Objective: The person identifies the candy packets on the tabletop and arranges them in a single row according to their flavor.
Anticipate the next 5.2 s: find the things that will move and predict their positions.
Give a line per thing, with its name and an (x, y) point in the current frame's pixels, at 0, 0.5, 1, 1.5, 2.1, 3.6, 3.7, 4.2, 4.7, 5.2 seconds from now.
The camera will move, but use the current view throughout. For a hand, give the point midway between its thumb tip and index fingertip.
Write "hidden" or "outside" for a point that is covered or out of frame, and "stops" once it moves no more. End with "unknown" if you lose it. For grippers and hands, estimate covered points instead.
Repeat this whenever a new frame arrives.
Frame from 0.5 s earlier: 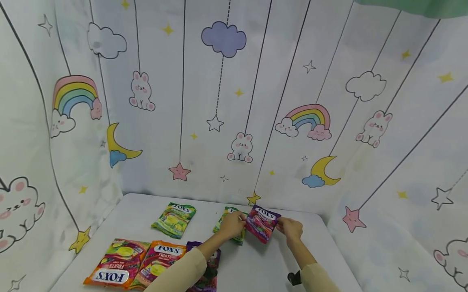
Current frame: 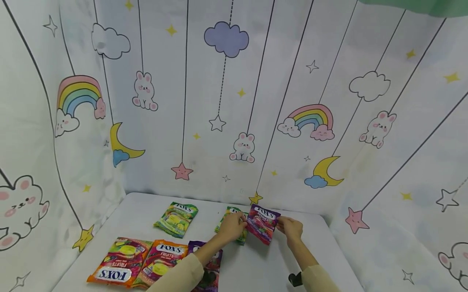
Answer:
purple Fox's berries candy packet: (262, 224) (260, 226) (258, 232) (256, 238) (253, 245) (246, 262) (246, 263) (242, 266) stops
left hand: (248, 225) (247, 230) (245, 237) (245, 246) (241, 254) (236, 275) (236, 276) (232, 280) (229, 282) (226, 288)
right hand: (281, 219) (278, 219) (274, 223) (272, 226) (268, 230) (261, 246) (261, 246) (258, 250) stops

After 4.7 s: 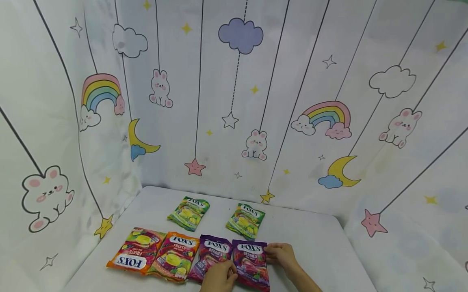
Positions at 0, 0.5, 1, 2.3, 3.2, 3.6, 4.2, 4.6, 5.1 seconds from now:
purple Fox's berries candy packet: (250, 264) (249, 265) (249, 266) (226, 265) stops
left hand: (238, 277) (236, 282) (233, 284) (226, 268) (208, 245) (201, 238) (186, 231) (180, 229) (172, 227)
right hand: (267, 250) (267, 251) (267, 251) (264, 238) (246, 221) (237, 215) (222, 207) (219, 207) (216, 209)

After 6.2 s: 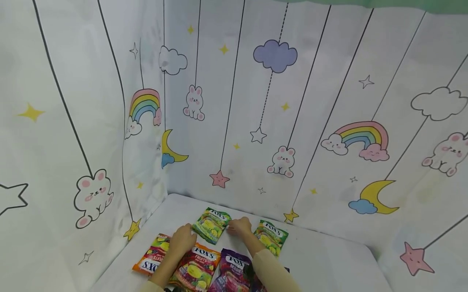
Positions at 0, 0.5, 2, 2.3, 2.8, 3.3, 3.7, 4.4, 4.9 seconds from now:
green Fox's candy packet: (211, 225) (212, 225) (212, 226) (213, 224) (216, 222) (219, 222) (223, 222) (230, 223) (235, 223)
left hand: (193, 233) (191, 232) (193, 232) (194, 230) (197, 227) (201, 227) (204, 227) (213, 228) (216, 228)
right hand: (234, 223) (230, 226) (227, 226) (228, 225) (230, 224) (234, 222) (238, 222) (245, 222) (249, 223)

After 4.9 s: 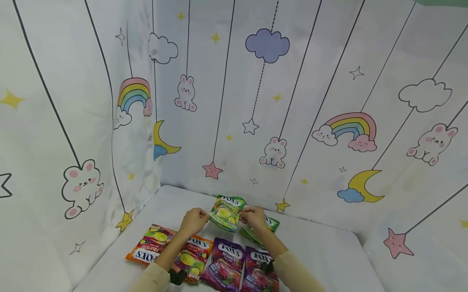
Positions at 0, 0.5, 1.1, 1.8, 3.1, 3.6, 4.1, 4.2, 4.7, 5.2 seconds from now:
green Fox's candy packet: (227, 213) (233, 214) (240, 216) (248, 220) (264, 231) (272, 235) (280, 242) (281, 243) (287, 250) (293, 257)
left hand: (209, 218) (215, 219) (222, 221) (231, 226) (248, 239) (255, 243) (263, 249) (264, 251) (271, 259) (277, 268)
right hand: (241, 213) (248, 213) (255, 216) (263, 220) (281, 231) (289, 236) (297, 242) (299, 243) (305, 250) (311, 257)

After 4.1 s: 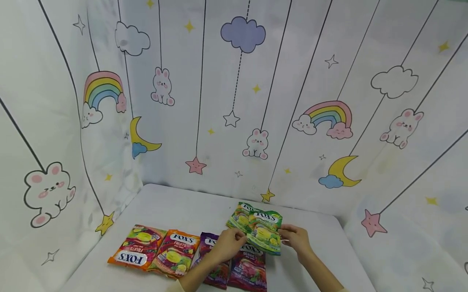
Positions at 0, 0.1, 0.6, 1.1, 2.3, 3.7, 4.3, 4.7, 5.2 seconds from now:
green Fox's candy packet: (265, 231) (266, 232) (271, 239) (277, 245) (286, 260) (285, 268) (284, 267) (279, 267) (279, 267)
left hand: (248, 240) (250, 241) (256, 249) (263, 256) (273, 276) (273, 286) (273, 284) (272, 283) (268, 264)
right hand: (282, 230) (283, 231) (289, 237) (296, 242) (302, 257) (301, 265) (300, 264) (302, 260) (295, 238)

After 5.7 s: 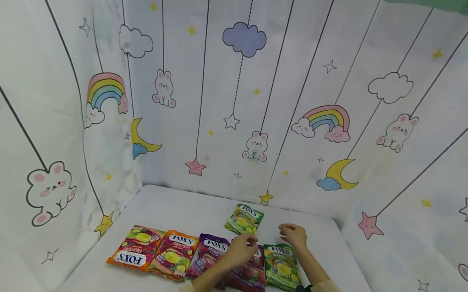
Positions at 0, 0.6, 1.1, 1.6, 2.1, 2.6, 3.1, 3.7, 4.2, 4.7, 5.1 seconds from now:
left hand: (259, 246) (247, 233) (239, 227) (235, 226) (233, 227) (231, 229) (229, 227) (228, 227) (228, 228) (228, 226) (230, 224)
right hand: (283, 227) (273, 222) (269, 221) (267, 220) (265, 222) (264, 223) (262, 224) (261, 224) (260, 222) (261, 218) (263, 216)

